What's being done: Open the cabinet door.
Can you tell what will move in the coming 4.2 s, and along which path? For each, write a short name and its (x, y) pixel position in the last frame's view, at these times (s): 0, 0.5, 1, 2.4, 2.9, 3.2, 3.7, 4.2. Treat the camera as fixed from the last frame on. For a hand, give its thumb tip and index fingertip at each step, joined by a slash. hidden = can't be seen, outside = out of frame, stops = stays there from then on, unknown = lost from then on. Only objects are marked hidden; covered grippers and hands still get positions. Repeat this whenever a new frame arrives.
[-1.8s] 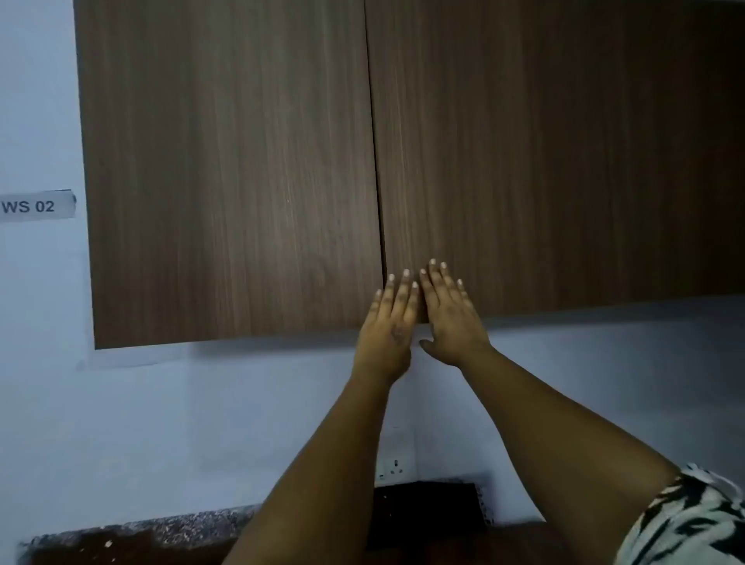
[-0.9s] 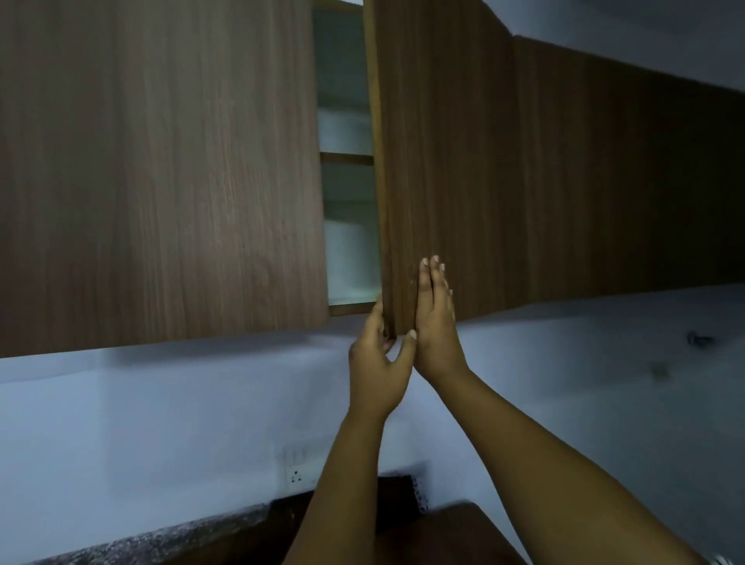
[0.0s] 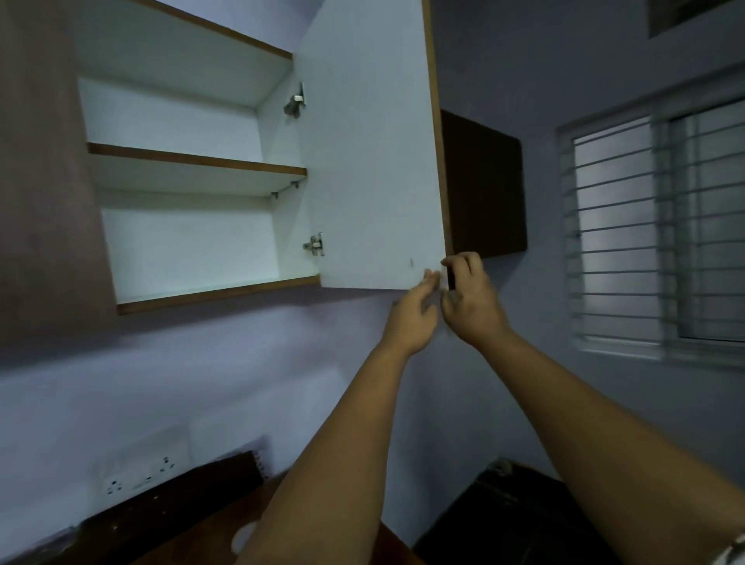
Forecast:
wooden cabinet door with white inner face: (370, 146) (381, 142) (366, 161) stops
wooden cabinet door with white inner face: (49, 157) (49, 157) (49, 157) outside outside outside hidden hidden
left hand: (428, 304)/(432, 273) (471, 303)/(474, 269) (309, 308)/(302, 269) (10, 333)/(16, 294) outside outside unknown
right hand: (445, 291)/(445, 265) (488, 297)/(480, 252) (350, 293)/(355, 257) (72, 260)/(98, 261) outside outside unknown

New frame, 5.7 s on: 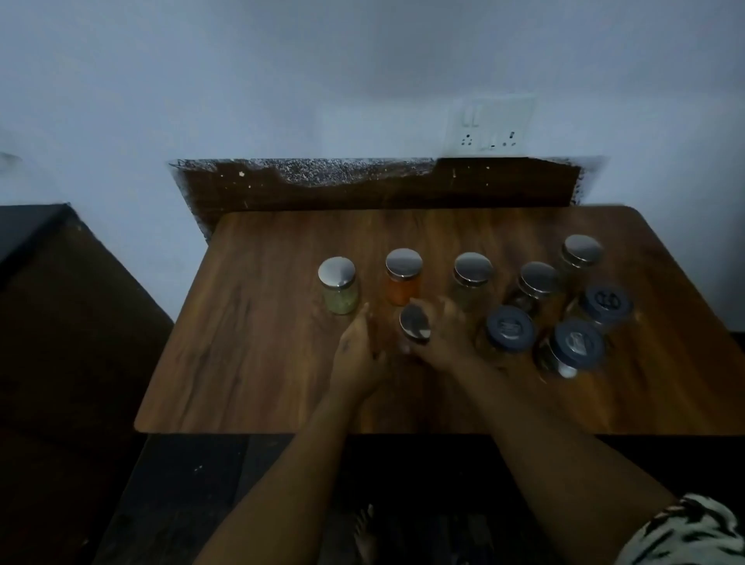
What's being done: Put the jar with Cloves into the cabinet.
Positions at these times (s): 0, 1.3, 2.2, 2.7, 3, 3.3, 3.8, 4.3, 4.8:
clear steel-lidded jar labelled Cloves: (414, 330) (433, 126) (428, 79) outside outside outside outside outside outside
left hand: (387, 345)/(368, 305) (439, 164)/(422, 132) (432, 129)/(420, 90) (418, 58)/(384, 9) outside outside outside outside outside
right hand: (402, 345)/(415, 296) (415, 99)/(420, 107) (442, 23)/(418, 60) (415, 62)/outside outside outside outside outside outside

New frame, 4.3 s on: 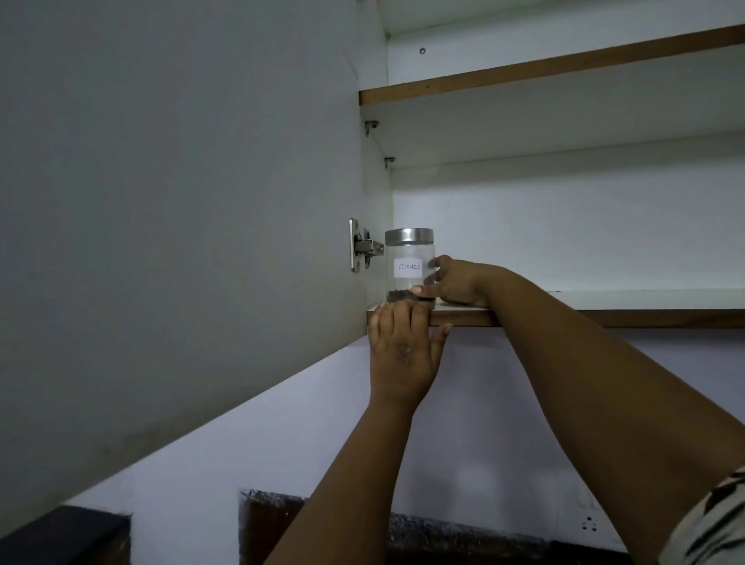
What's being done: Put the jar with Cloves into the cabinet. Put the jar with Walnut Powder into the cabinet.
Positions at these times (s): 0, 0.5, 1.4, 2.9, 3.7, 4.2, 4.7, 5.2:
left hand: (441, 320)/(423, 309) (441, 322)/(423, 308) (437, 324)/(422, 303) (437, 331)/(425, 303) (470, 504)/(431, 429) outside outside outside
right hand: (408, 289)/(430, 264) (405, 289)/(427, 270) (403, 297)/(428, 277) (421, 295)/(450, 287) (515, 481)/(524, 434) outside outside outside

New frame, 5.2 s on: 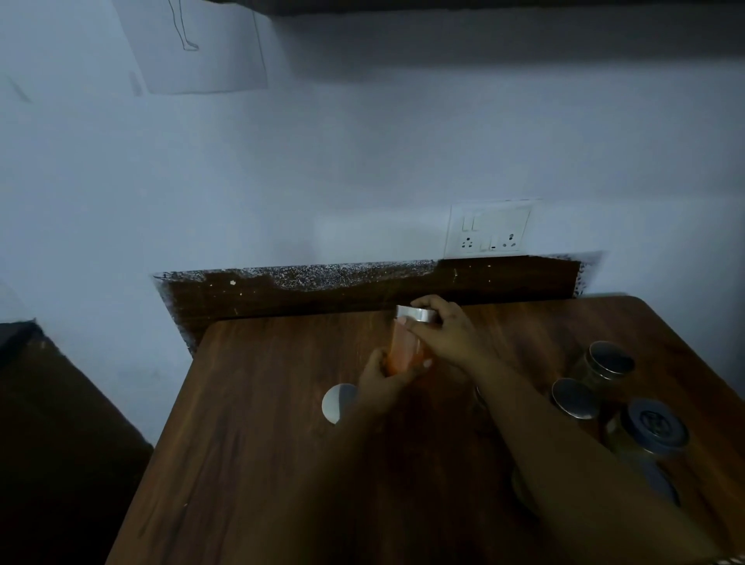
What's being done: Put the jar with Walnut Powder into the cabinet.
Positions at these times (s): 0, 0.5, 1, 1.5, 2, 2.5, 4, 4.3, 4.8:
steel-lidded jar of orange powder: (411, 343) (424, 321) (433, 300) (430, 268) (460, 81) outside outside outside outside
left hand: (425, 368)/(406, 350) (424, 332)/(411, 327) (420, 305)/(417, 304) (429, 298)/(408, 254) (457, 123)/(415, 50) outside outside outside outside
right hand: (402, 320)/(410, 307) (424, 285)/(439, 285) (435, 261)/(446, 266) (422, 225)/(432, 224) (466, 9)/(462, 31) outside outside outside outside

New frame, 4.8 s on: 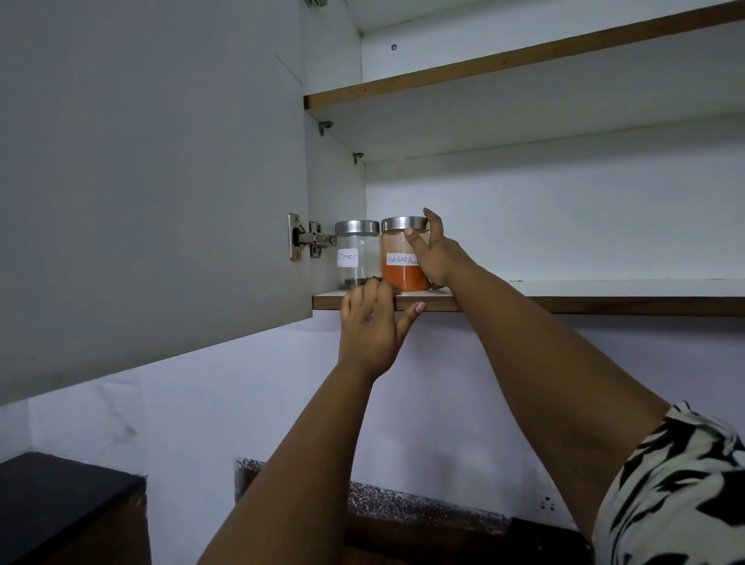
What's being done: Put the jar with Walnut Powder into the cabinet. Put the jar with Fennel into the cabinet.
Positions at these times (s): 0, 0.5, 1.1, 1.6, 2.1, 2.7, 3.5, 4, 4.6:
left hand: (417, 299)/(390, 296) (418, 300)/(392, 296) (419, 299)/(392, 295) (417, 302)/(390, 295) (418, 304)/(391, 300) (387, 506)/(357, 455) outside outside outside
right hand: (409, 227)/(425, 211) (413, 228)/(431, 207) (413, 230)/(431, 207) (423, 237)/(449, 210) (461, 279)/(464, 276) (424, 474)/(439, 421) outside outside outside

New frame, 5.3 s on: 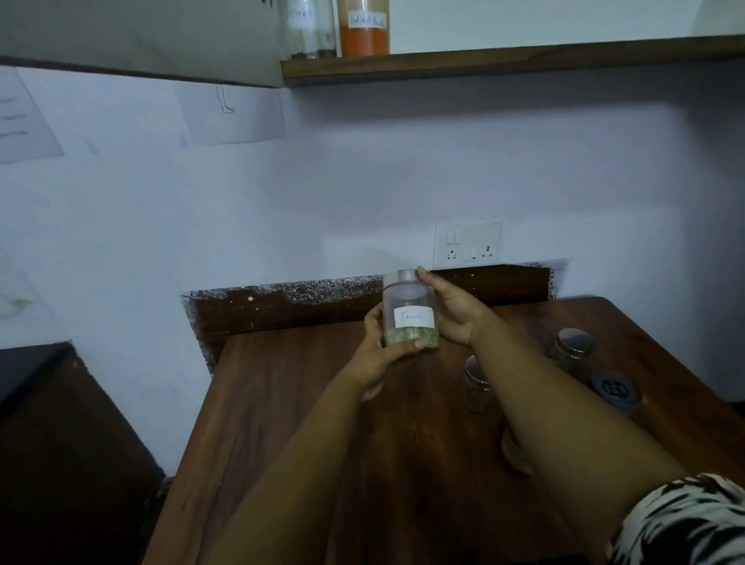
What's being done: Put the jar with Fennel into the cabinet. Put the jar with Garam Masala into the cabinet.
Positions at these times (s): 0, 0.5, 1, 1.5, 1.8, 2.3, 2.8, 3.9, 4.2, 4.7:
steel-lidded jar of green fennel seeds: (410, 311) (430, 244) (488, 30) outside (445, 8) (417, 14) stops
left hand: (426, 349)/(396, 308) (430, 274)/(407, 236) (482, 89)/(446, 29) (472, 30)/(443, 4) (428, 42)/(411, 61) (427, 45)/(404, 64) (428, 43)/(404, 64) (432, 48)/(404, 65) (429, 96)/(406, 57) (440, 197)/(424, 134)
right hand: (413, 270)/(389, 290) (446, 198)/(407, 225) outside/(453, 6) outside outside outside outside (448, 8)/(459, 2) (479, 31)/(476, 12) (504, 206)/(512, 173)

